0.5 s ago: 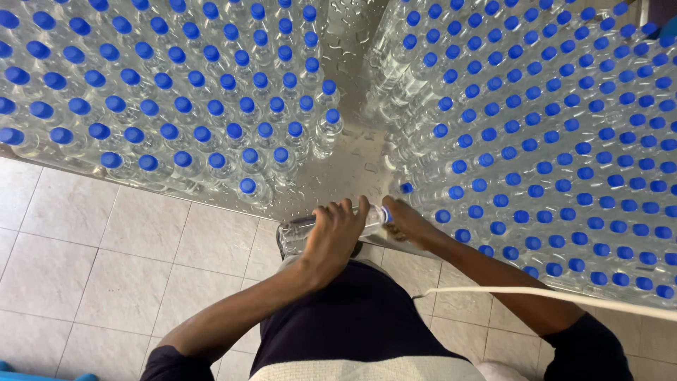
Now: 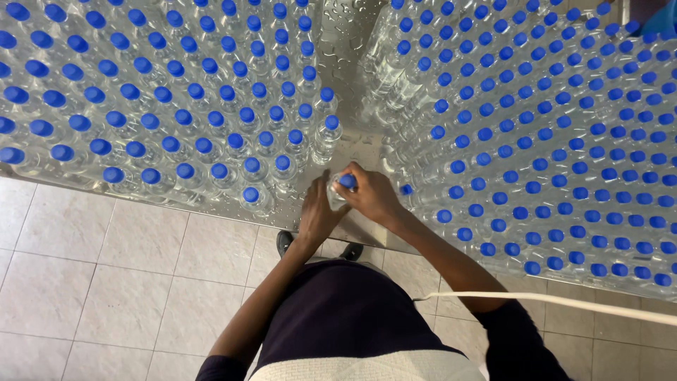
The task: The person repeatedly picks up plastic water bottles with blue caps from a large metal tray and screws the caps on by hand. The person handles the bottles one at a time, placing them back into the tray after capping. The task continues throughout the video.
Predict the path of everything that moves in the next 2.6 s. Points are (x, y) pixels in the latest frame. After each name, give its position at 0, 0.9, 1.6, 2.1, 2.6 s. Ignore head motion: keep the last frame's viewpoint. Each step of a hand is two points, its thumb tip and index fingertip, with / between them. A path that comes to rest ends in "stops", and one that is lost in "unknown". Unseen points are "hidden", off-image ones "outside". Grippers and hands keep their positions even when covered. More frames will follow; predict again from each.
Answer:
clear water bottle with blue cap: (337, 194) (323, 161) stops
clear water bottle with blue cap: (418, 153) (398, 182) (362, 191) (368, 188) (395, 196)
left hand: (352, 207)/(329, 170) (376, 203)/(360, 175) (374, 199)/(354, 178) (381, 198)/(363, 178) (405, 220)/(392, 181)
right hand: (336, 184)/(344, 176) (412, 161)/(418, 145) (441, 179)/(440, 161) (433, 186)/(430, 176) (432, 183)/(423, 165)

